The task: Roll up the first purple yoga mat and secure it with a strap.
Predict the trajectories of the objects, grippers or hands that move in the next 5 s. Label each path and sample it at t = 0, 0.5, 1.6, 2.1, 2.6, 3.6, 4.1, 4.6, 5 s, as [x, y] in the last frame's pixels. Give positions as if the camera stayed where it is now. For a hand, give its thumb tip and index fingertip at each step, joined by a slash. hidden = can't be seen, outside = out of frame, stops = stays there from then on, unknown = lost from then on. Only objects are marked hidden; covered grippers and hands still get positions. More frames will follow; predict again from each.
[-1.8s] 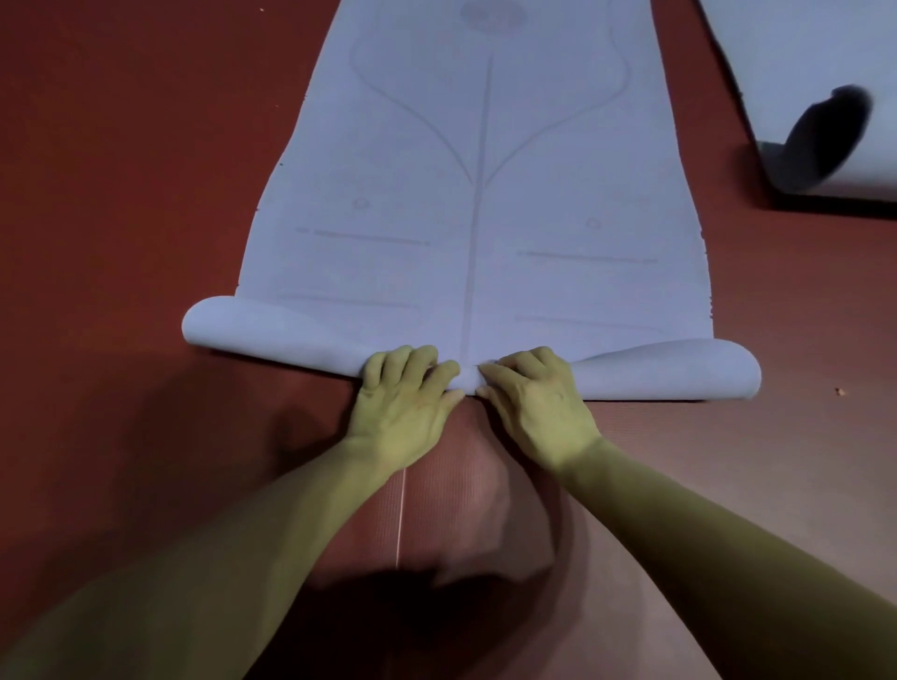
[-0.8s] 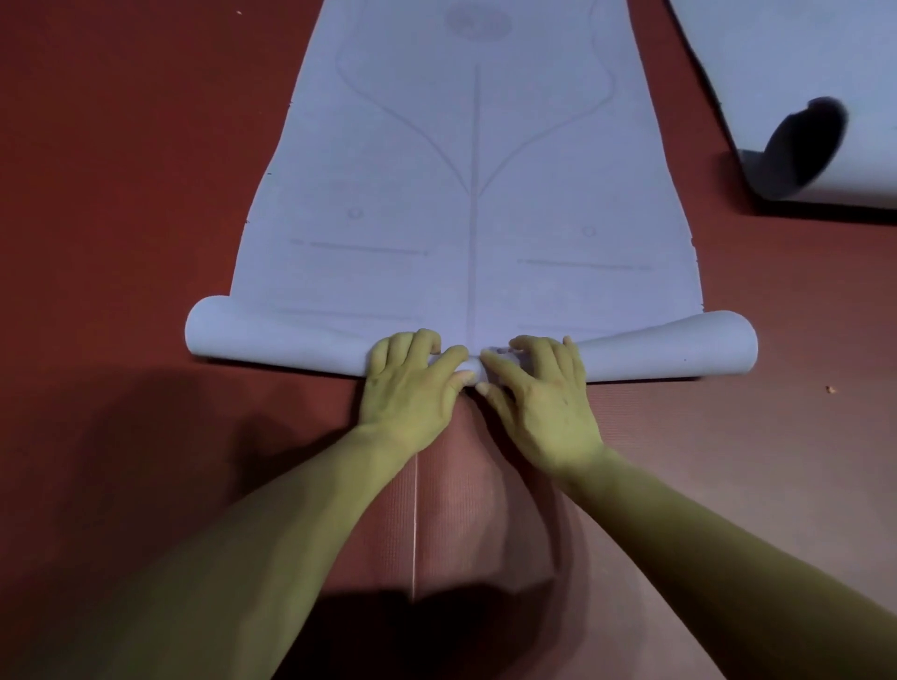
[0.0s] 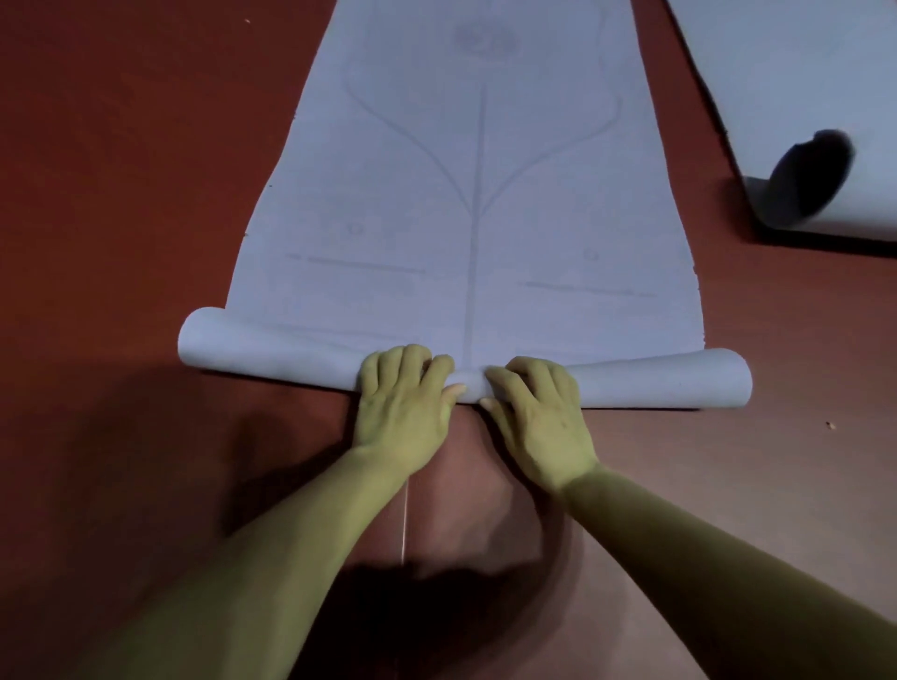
purple yoga mat with alignment lines: [474, 215] [481, 207] [478, 195] [480, 191] [479, 181] [481, 173] [482, 169] [471, 170] [461, 144]
left hand: [452, 381]/[435, 367] [456, 364]/[446, 347] [470, 357]/[458, 334] [472, 335]/[459, 326] [469, 336]/[456, 323] [469, 322]/[459, 306] [469, 304]/[461, 296] [469, 301]/[465, 287] [463, 299]/[461, 282]
right hand: [492, 391]/[500, 369] [493, 376]/[499, 352] [497, 361]/[501, 346] [490, 358]/[501, 328] [489, 342]/[503, 319] [485, 330]/[499, 310] [488, 320]/[509, 303] [491, 316]/[508, 293] [493, 298]/[507, 282]

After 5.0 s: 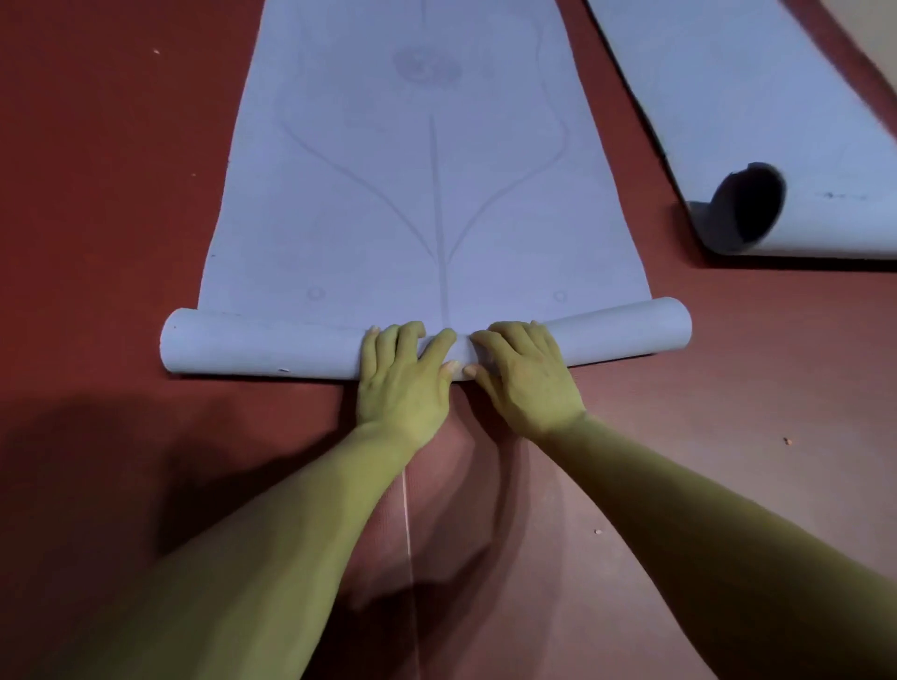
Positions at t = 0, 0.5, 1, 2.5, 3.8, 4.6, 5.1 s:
purple yoga mat with alignment lines: [425, 205] [417, 180] [422, 174] [444, 141] [442, 120] [442, 100] [444, 88]
left hand: [443, 364]/[437, 343] [438, 354]/[428, 331] [441, 320]/[426, 305] [438, 296]/[429, 278] [435, 249]/[429, 233] [442, 224]/[432, 213] [443, 216]/[431, 209]
right hand: [475, 363]/[486, 341] [480, 349]/[478, 331] [465, 330]/[475, 308] [465, 295]/[473, 271] [469, 262]/[474, 238] [468, 232]/[476, 213] [465, 220]/[477, 196]

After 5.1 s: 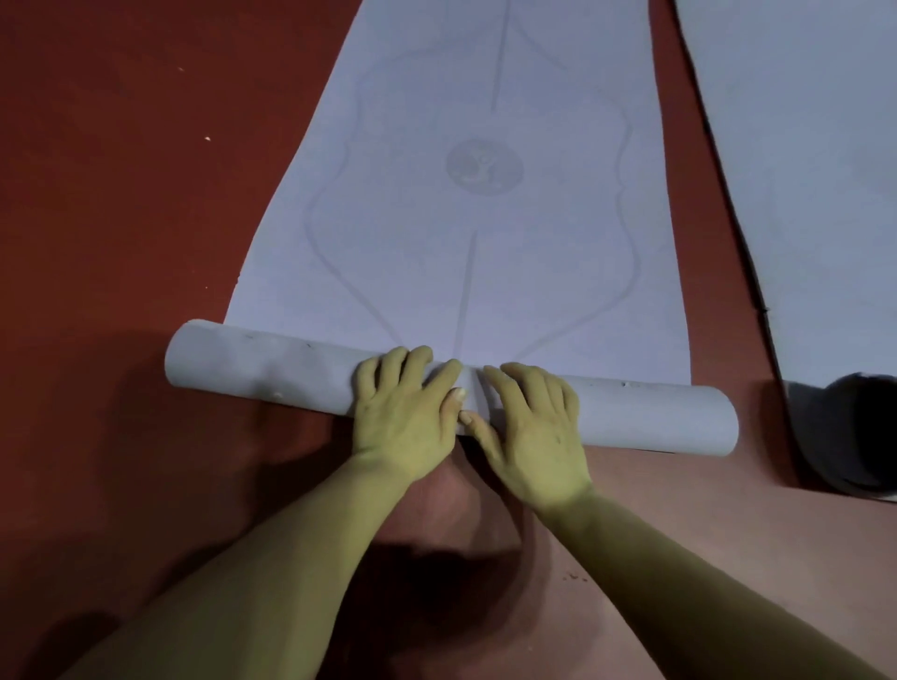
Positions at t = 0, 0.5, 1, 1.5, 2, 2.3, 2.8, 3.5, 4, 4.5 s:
purple yoga mat with alignment lines: [476, 241] [471, 239] [463, 227] [452, 209] [452, 183] [465, 173] [479, 161] [480, 155] [478, 153] [479, 146]
left hand: [450, 392]/[443, 370] [443, 389]/[438, 361] [445, 371]/[436, 342] [447, 350]/[445, 319] [448, 318]/[448, 300] [439, 335]/[441, 302] [445, 312]/[442, 286] [449, 294]/[444, 266] [453, 280]/[445, 252] [458, 255]/[446, 233]
right hand: [475, 405]/[498, 370] [476, 391]/[497, 361] [478, 376]/[499, 345] [475, 353]/[494, 322] [476, 330]/[490, 299] [475, 334]/[488, 302] [470, 323]/[488, 291] [476, 296]/[489, 272] [482, 275]/[499, 254] [488, 259]/[503, 240]

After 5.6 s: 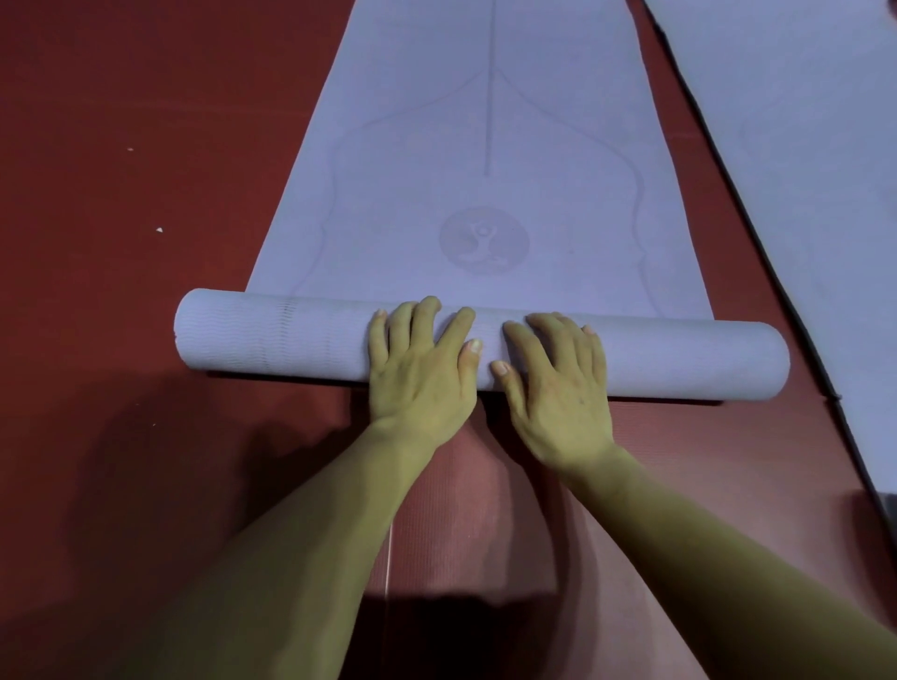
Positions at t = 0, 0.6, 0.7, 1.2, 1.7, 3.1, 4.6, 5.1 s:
purple yoga mat with alignment lines: [484, 230] [486, 216] [486, 211] [490, 188] [502, 159] [486, 138] [487, 93] [494, 87]
left hand: [467, 342]/[455, 312] [471, 318]/[459, 290] [472, 329]/[461, 298] [473, 301]/[461, 275] [477, 271]/[461, 257] [490, 234]/[476, 218] [487, 187]/[475, 184] [484, 185]/[473, 176]
right hand: [508, 356]/[520, 327] [506, 335]/[520, 305] [507, 329]/[521, 300] [507, 315]/[528, 283] [515, 295]/[530, 262] [530, 220]/[543, 213] [523, 178]/[532, 174] [522, 170]/[532, 176]

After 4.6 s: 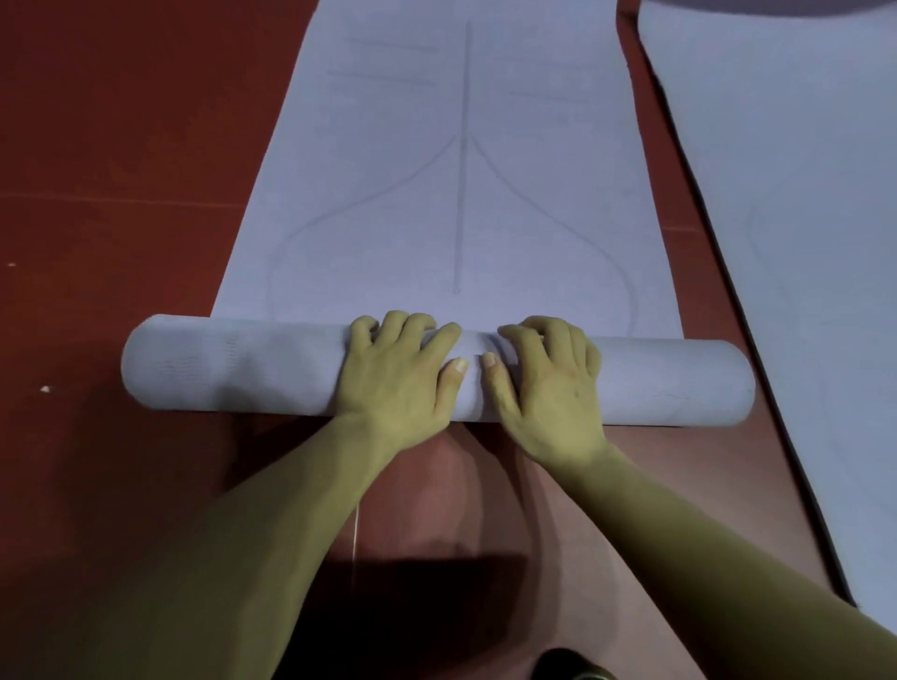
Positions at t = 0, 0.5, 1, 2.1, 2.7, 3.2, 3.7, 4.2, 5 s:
purple yoga mat with alignment lines: [453, 238] [461, 231] [465, 221] [464, 207] [464, 196] [463, 189] [463, 183] [464, 176] [468, 145]
left hand: [453, 360]/[440, 336] [449, 359]/[437, 329] [453, 343]/[442, 317] [457, 321]/[445, 290] [450, 297]/[438, 270] [452, 278]/[444, 255] [456, 275]/[445, 247] [451, 254]/[440, 231] [447, 240]/[431, 220]
right hand: [496, 352]/[508, 335] [496, 338]/[509, 332] [493, 336]/[505, 319] [503, 305]/[517, 291] [494, 290]/[507, 270] [491, 275]/[499, 259] [489, 264]/[498, 247] [490, 256]/[495, 234] [488, 239]/[498, 217]

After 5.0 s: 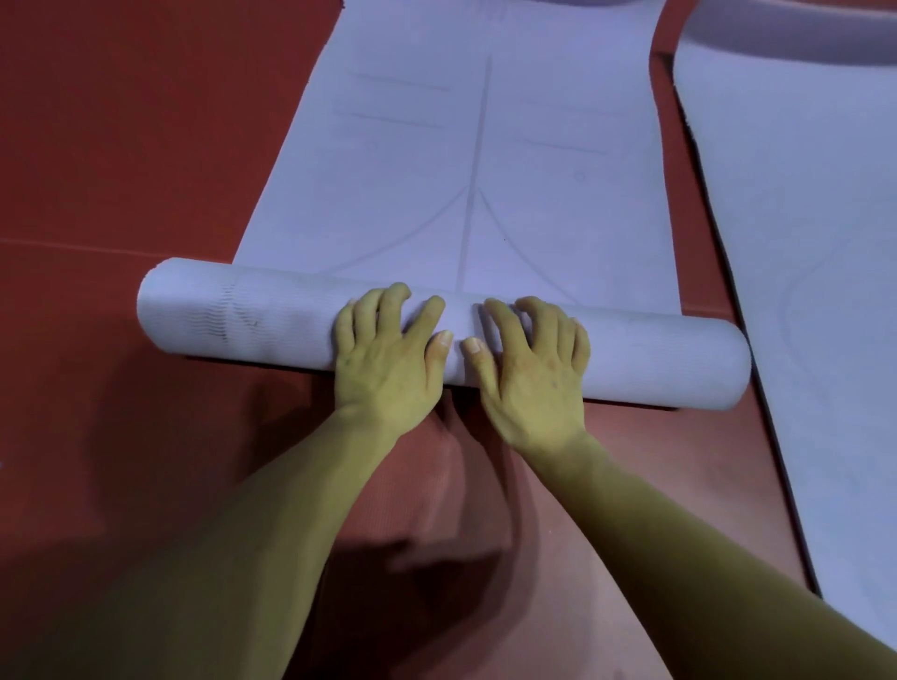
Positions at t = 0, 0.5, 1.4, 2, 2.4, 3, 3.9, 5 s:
purple yoga mat with alignment lines: [467, 229] [493, 190] [469, 138] [471, 131] [479, 127] [482, 118] [461, 78] [483, 64]
left hand: [436, 331]/[422, 302] [448, 305]/[431, 280] [462, 248]/[444, 244] [466, 237]/[454, 221] [471, 211]/[458, 204] [474, 203]/[466, 189] [470, 171]/[462, 168] [479, 139]/[472, 136]
right hand: [481, 337]/[496, 308] [493, 304]/[508, 282] [504, 250]/[515, 253] [500, 231]/[512, 229] [504, 227]/[520, 222] [509, 207]/[525, 197] [510, 160]/[525, 156] [518, 139]/[528, 147]

